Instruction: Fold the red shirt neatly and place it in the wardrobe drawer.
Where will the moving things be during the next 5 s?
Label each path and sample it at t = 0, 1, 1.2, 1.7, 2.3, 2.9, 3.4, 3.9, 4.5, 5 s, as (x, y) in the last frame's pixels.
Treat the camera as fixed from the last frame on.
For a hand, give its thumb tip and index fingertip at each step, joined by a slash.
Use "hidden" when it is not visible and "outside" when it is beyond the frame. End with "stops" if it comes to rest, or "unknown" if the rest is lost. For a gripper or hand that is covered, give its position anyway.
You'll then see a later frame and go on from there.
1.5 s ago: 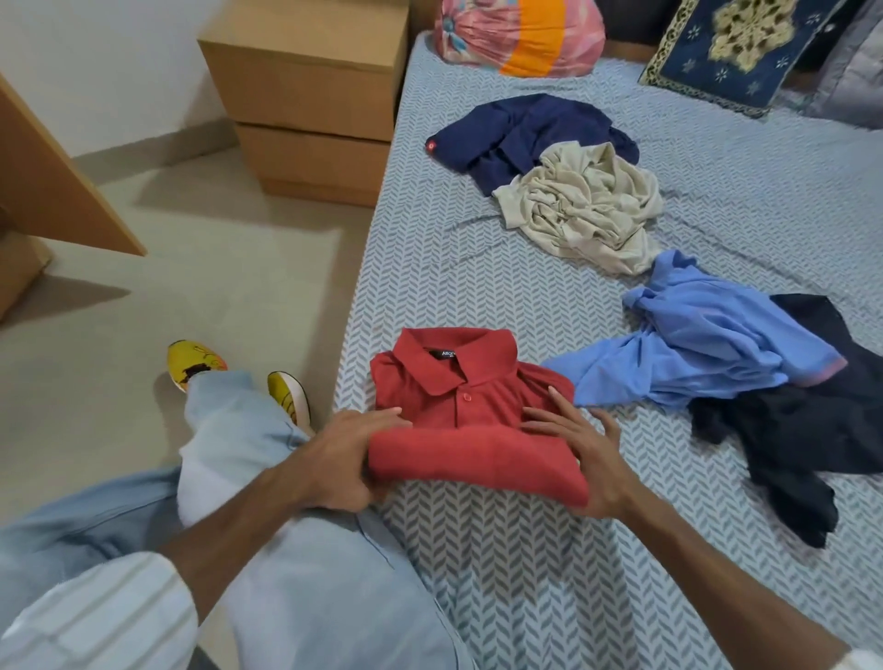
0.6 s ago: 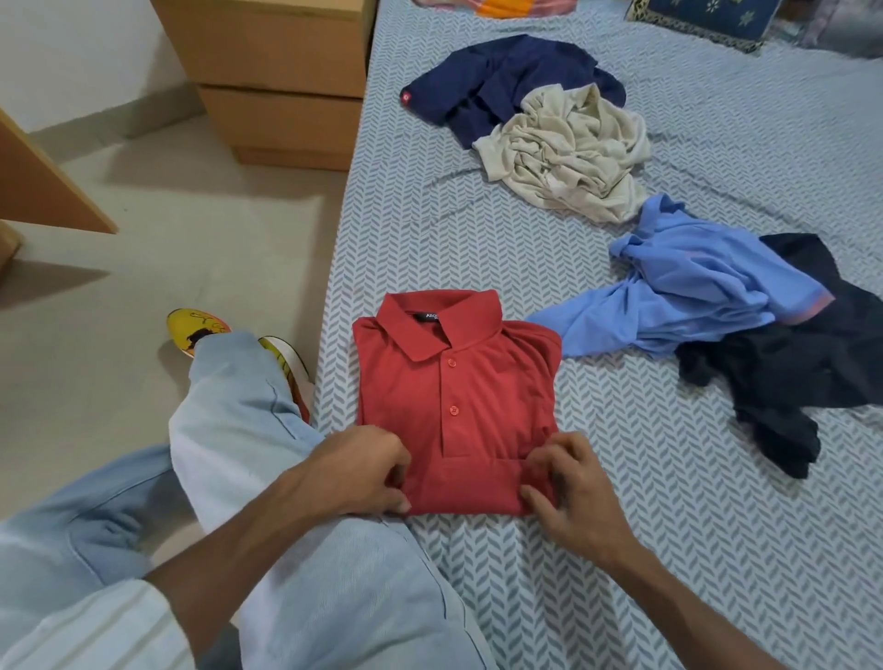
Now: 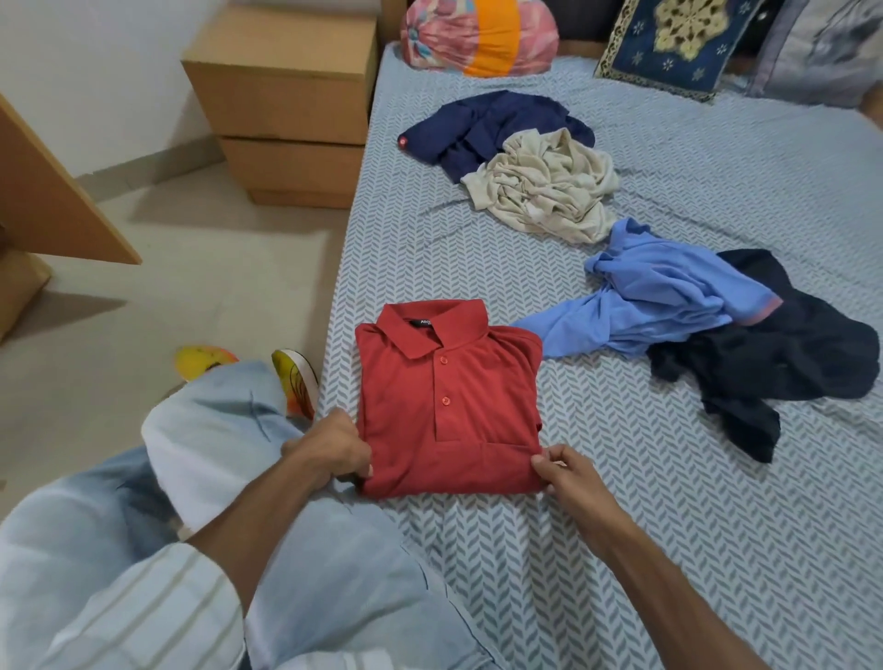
left hand: (381, 479)/(356, 443) (390, 381)/(374, 365) (428, 329)/(418, 316) (466, 363)/(471, 359) (446, 315)/(458, 316) (464, 304)/(476, 305) (464, 297)/(470, 298) (455, 296)/(455, 283) (495, 332)/(473, 340) (470, 347)/(463, 352)
right hand: (532, 458)/(537, 473) (521, 380)/(526, 377) (494, 319)/(481, 304) (468, 317)/(472, 318) (501, 331)/(488, 322) (504, 345)/(492, 319) (501, 357)/(497, 336) (487, 372)/(488, 345) (490, 323)/(467, 323) (492, 331)/(479, 322)

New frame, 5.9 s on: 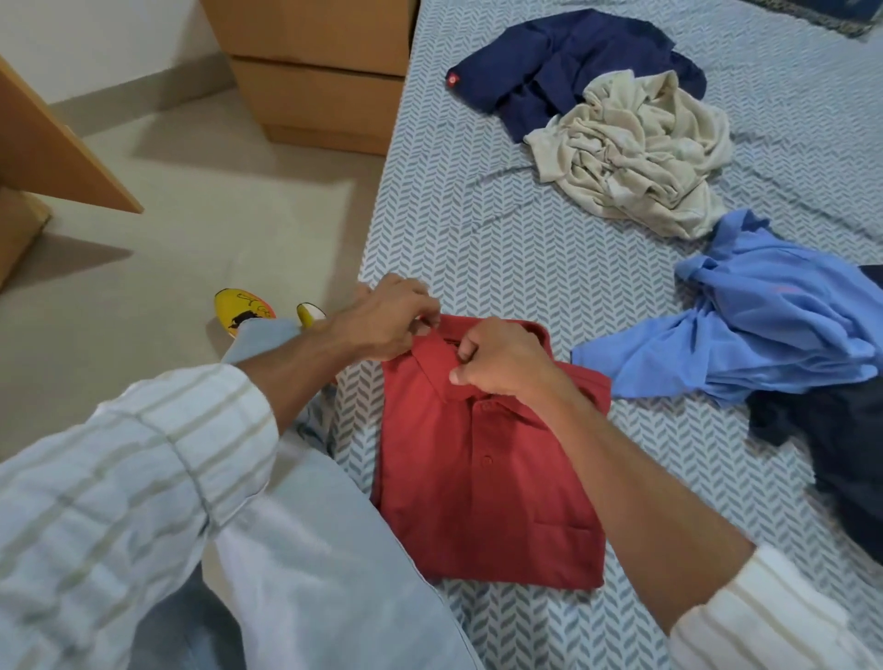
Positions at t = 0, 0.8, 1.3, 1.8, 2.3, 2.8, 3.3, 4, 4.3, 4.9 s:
red polo shirt: (488, 456) (487, 447) (488, 450) (492, 453) (490, 461) (490, 467) (490, 464) (494, 466) (505, 434) (87, 463)
left hand: (418, 331)/(432, 330) (538, 528)/(560, 509) (524, 523)/(540, 532) (536, 532)/(540, 511) (419, 477)/(400, 454) (403, 544)/(372, 500) (390, 414)/(379, 432) (422, 417)/(430, 395) (403, 362)/(420, 339) outside
right hand: (457, 379)/(465, 368) (592, 367)/(593, 376) (578, 401)/(602, 410) (582, 485)/(594, 482) (561, 563)/(557, 546) (568, 572)/(560, 557) (574, 426)/(594, 452) (559, 421)/(549, 406) (604, 364)/(588, 354) (172, 432)/(132, 274)

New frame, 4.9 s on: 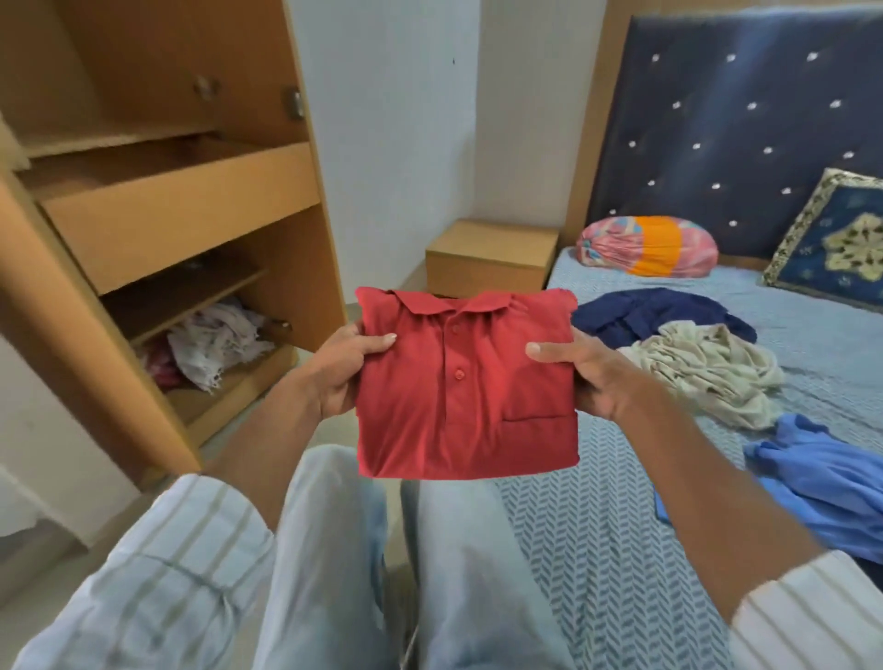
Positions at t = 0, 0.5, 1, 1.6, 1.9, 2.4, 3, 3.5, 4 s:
red polo shirt: (466, 384) (389, 372) (347, 312) (286, 106) (260, 94) (167, 108) (126, 190) (126, 209) (119, 192)
left hand: (400, 343)/(407, 327) (338, 354)/(339, 338) (310, 306)/(312, 302) (232, 103)/(232, 103) (203, 91)/(197, 90) (102, 107)/(93, 105) (105, 198)/(45, 196) (91, 212)/(79, 224) (112, 199)/(121, 216)
right hand: (517, 359)/(509, 332) (427, 347)/(425, 334) (378, 291)/(380, 293) (317, 78)/(324, 99) (288, 63)/(292, 83) (195, 88)/(182, 94) (181, 187)/(168, 195) (195, 210)/(187, 219) (197, 192)/(203, 202)

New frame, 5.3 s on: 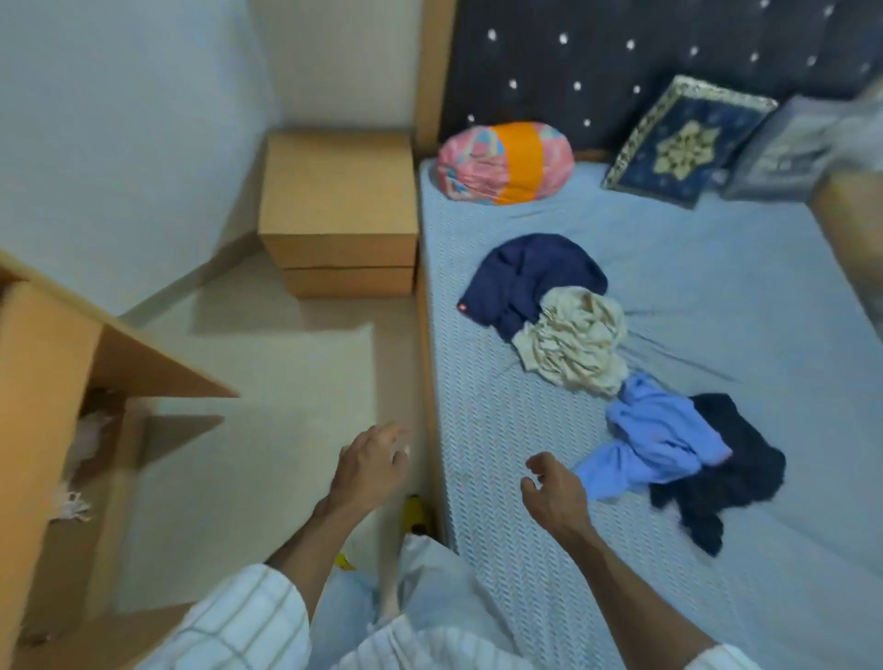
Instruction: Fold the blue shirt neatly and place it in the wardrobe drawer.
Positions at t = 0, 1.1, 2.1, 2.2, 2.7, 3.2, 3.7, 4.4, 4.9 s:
light blue polo shirt: (655, 439) (655, 439) (648, 454) (637, 458) (564, 423) (543, 407) (537, 451) (545, 439) (540, 444)
left hand: (405, 450)/(406, 434) (490, 499)/(494, 486) (609, 538)/(600, 496) (620, 536)/(615, 500) (627, 480)/(634, 482) (632, 467)/(645, 466) (574, 536)/(553, 488) (543, 453)/(561, 454) (610, 493)/(622, 469)
right hand: (524, 485)/(528, 471) (539, 529)/(557, 509) (607, 506)/(606, 511) (613, 510)/(614, 516) (625, 484)/(625, 483) (537, 516)/(532, 496) (593, 452)/(580, 456) (608, 493)/(631, 454) (623, 490)/(623, 498)

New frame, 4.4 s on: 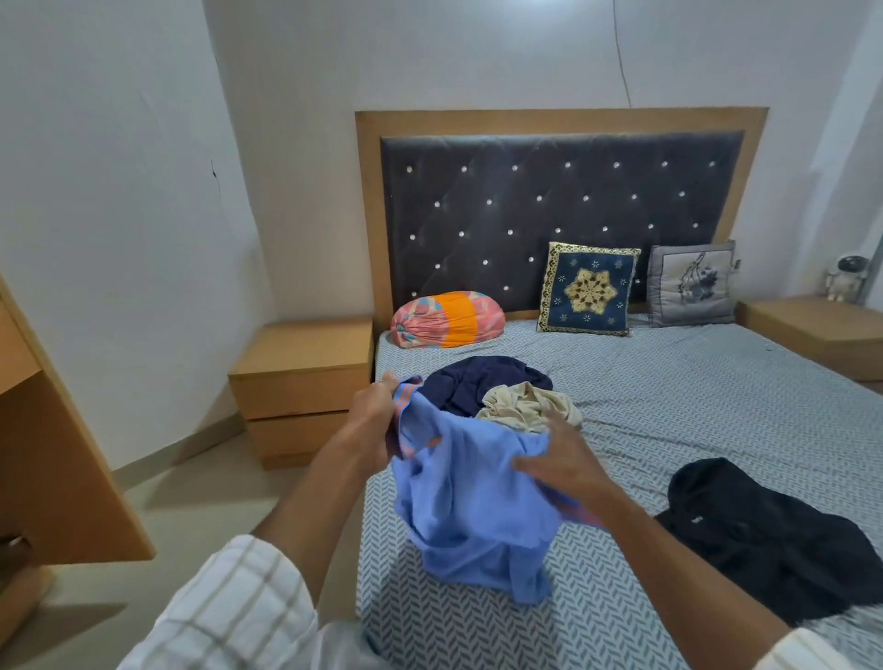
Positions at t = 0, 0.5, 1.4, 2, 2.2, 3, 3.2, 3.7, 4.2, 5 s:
light blue polo shirt: (476, 495) (458, 479) (457, 479) (469, 515) (487, 511) (503, 532) (506, 543) (517, 542) (513, 545) (530, 543)
left hand: (387, 371)/(420, 389) (447, 371)/(452, 342) (441, 380)/(434, 369) (414, 397)/(415, 411) (406, 462)/(424, 462) (428, 474)/(424, 460) (421, 483)/(414, 462) (474, 474)/(470, 497) (442, 448)/(457, 462) (489, 543)/(487, 549)
right hand: (512, 468)/(535, 426) (507, 430)/(500, 426) (537, 393)/(534, 399) (560, 429)/(558, 432) (550, 383)/(535, 382) (518, 395)/(526, 429) (519, 418)/(532, 439) (533, 423)/(548, 438) (553, 433)/(553, 439) (569, 401)/(552, 405)

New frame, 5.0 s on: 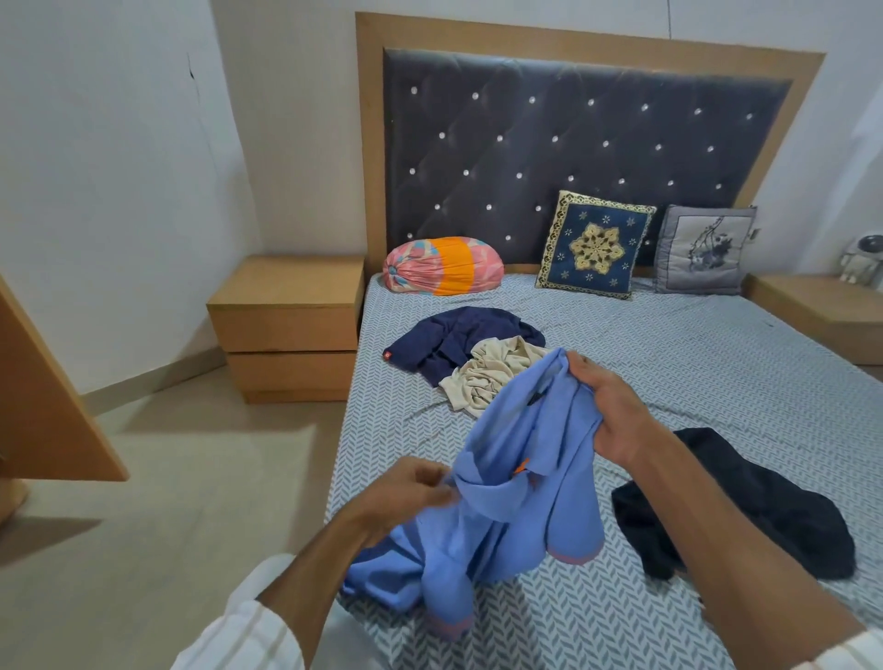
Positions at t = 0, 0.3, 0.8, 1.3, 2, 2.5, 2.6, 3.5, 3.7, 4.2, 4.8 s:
light blue polo shirt: (504, 497) (482, 482) (480, 440) (507, 360) (517, 357) (489, 529) (489, 541) (492, 576) (492, 578) (492, 557) (497, 551)
left hand: (460, 495)/(457, 501) (406, 368)/(410, 390) (384, 343)/(372, 354) (444, 234)/(472, 217) (396, 360)/(417, 352) (368, 652)/(382, 650) (368, 669)/(378, 658) outside outside outside outside
right hand: (564, 354)/(544, 357) (576, 419)/(578, 409) (643, 351)/(656, 370) (662, 251)/(652, 240) (663, 404)/(646, 380) outside/(630, 669) outside outside outside (647, 593)/(659, 599) (716, 641)/(740, 631)

